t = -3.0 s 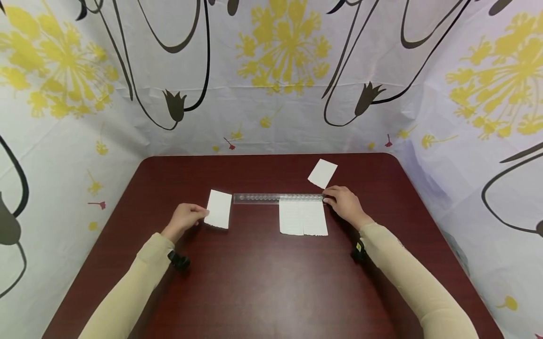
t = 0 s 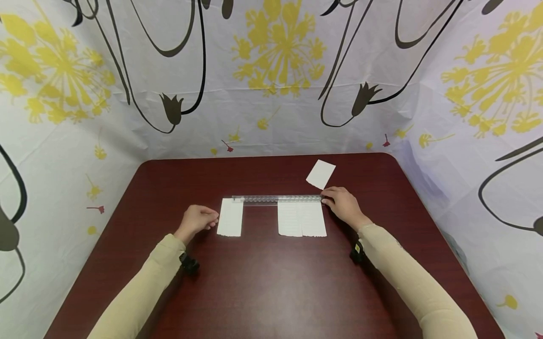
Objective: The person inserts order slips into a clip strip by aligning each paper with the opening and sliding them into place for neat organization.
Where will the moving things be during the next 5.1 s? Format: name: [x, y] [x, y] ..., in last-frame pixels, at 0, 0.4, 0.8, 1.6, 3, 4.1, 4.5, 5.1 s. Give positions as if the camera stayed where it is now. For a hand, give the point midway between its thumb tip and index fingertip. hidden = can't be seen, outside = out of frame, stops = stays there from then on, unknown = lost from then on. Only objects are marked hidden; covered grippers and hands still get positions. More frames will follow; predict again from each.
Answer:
white paper order slip: [231, 217] [231, 217] [231, 217] [233, 217] [243, 217] [247, 217] [250, 217] [254, 217]
left hand: [222, 215] [228, 211] [239, 220] [244, 222] [254, 222] [258, 223] [262, 222] [265, 222]

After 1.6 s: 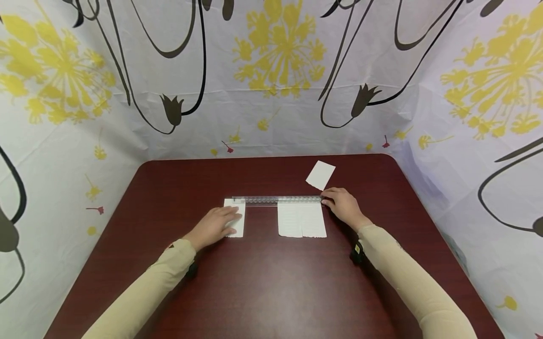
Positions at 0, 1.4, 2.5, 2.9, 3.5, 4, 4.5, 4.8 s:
white paper order slip: [233, 218] [243, 218] [247, 218] [250, 217] [254, 218] [256, 218] stops
left hand: [244, 223] [254, 223] [258, 223] [262, 223] [265, 223] unknown

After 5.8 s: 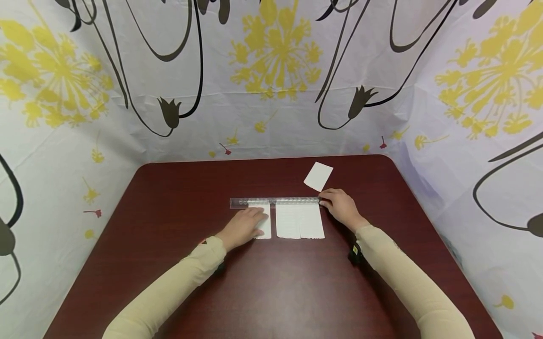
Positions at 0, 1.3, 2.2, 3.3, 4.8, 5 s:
left hand: [271, 224] [276, 224] [276, 225] [286, 211] [317, 174] [319, 173]

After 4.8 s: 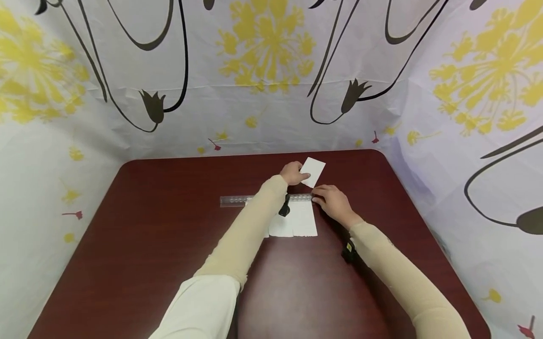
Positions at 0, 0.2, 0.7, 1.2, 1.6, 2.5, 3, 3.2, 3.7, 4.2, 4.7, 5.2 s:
white paper order slip: [311, 172] [312, 173] [313, 172] [312, 172] [313, 172] [312, 175] [310, 164] [308, 163] [292, 161] [260, 168] [243, 167] [235, 170]
left hand: [310, 171] [311, 169] [311, 168] [310, 168] [308, 169] [307, 168] [305, 159] [301, 159] [284, 159] [256, 162] [239, 162] [229, 166]

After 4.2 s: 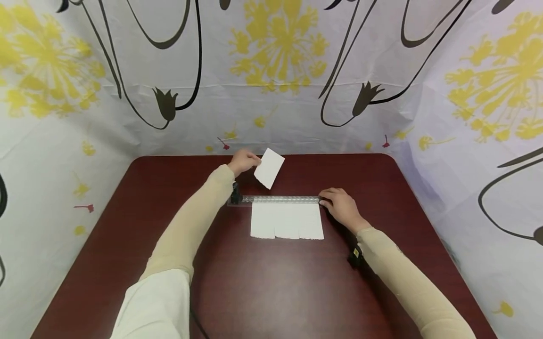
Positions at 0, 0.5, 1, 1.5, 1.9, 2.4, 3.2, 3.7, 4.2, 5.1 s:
white paper order slip: [269, 169] [252, 167] [244, 169] [230, 180] [223, 192] [218, 199] [210, 211] [214, 215] [219, 215] [225, 216]
left hand: [265, 162] [248, 162] [238, 166] [225, 177] [217, 189] [211, 197] [204, 209] [208, 213] [212, 214] [218, 214]

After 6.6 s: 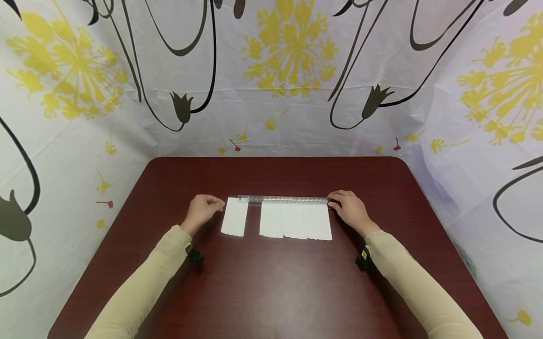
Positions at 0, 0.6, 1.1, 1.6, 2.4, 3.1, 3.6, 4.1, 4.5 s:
left hand: [228, 205] [241, 213] [244, 222] [245, 224] [251, 223] stops

